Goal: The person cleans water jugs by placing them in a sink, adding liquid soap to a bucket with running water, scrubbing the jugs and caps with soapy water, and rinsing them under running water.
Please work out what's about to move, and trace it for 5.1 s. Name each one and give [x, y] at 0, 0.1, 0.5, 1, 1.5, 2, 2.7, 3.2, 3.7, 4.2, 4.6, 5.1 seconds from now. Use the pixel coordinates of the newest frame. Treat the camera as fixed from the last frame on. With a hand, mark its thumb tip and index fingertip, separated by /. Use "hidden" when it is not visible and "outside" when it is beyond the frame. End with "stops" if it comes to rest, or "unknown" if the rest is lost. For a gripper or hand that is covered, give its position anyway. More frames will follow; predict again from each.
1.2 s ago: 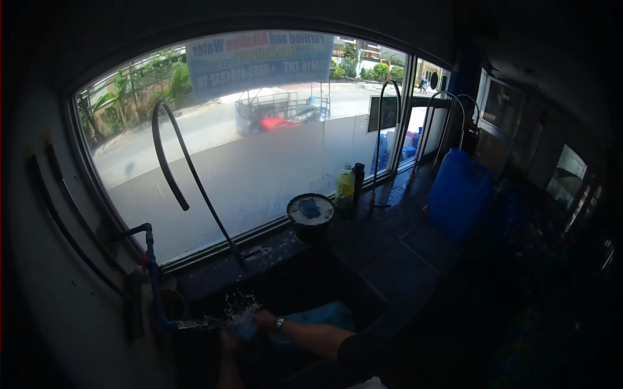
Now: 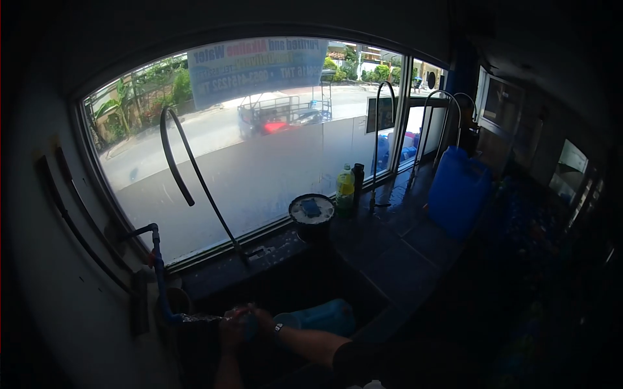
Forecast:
round blue jug cap: [247, 325] [247, 321] [247, 316] [238, 323] [411, 270] [433, 251] stops
translucent white inner lid: hidden hidden hidden hidden hidden hidden [246, 323] [250, 319] [249, 318] [265, 321] [405, 270] [433, 251]
left hand: [243, 321]/[239, 320] [241, 320]/[236, 319] [264, 337]/[258, 328] [232, 322]/[237, 315] [301, 330]/[292, 332] [296, 324]/[294, 323] [256, 331]/[253, 322] [260, 332]/[255, 321] [250, 323]/[243, 316] [255, 325]/[256, 320] [304, 335]/[293, 329] [313, 332]/[301, 331]
right hand: [248, 305]/[239, 314] [248, 305]/[241, 313] [257, 311]/[250, 313] [243, 320]/[243, 318] [413, 273]/[411, 269] [375, 286]/[372, 280] [248, 318]/[245, 322] [254, 317]/[251, 319] [250, 306]/[242, 314] [272, 313]/[273, 312] [415, 270]/[421, 266] [434, 264]/[441, 260]

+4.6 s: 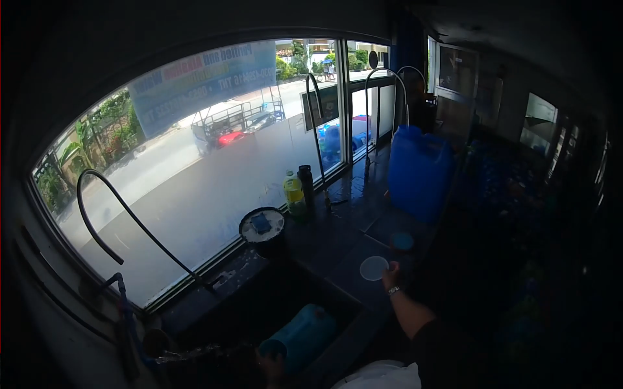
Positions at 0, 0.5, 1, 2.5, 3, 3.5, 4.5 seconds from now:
teal plastic water jug: [299, 337] [304, 337] [279, 345] [270, 346] [273, 347] [270, 349] [281, 329]
translucent white inner lid: [374, 268] [401, 241] stops
left hand: [280, 355]/[269, 350] [289, 350]/[278, 351] [259, 347]/[260, 353] [250, 360]/[247, 360] [212, 349]/[215, 347] [205, 360]/[210, 356] [220, 349]/[222, 346]
right hand: [383, 267]/[389, 262] [404, 256]/[411, 250] [402, 265]/[411, 252] [262, 349]/[257, 339] [246, 340]/[242, 333] [226, 342]/[226, 332] [290, 302]/[293, 307]

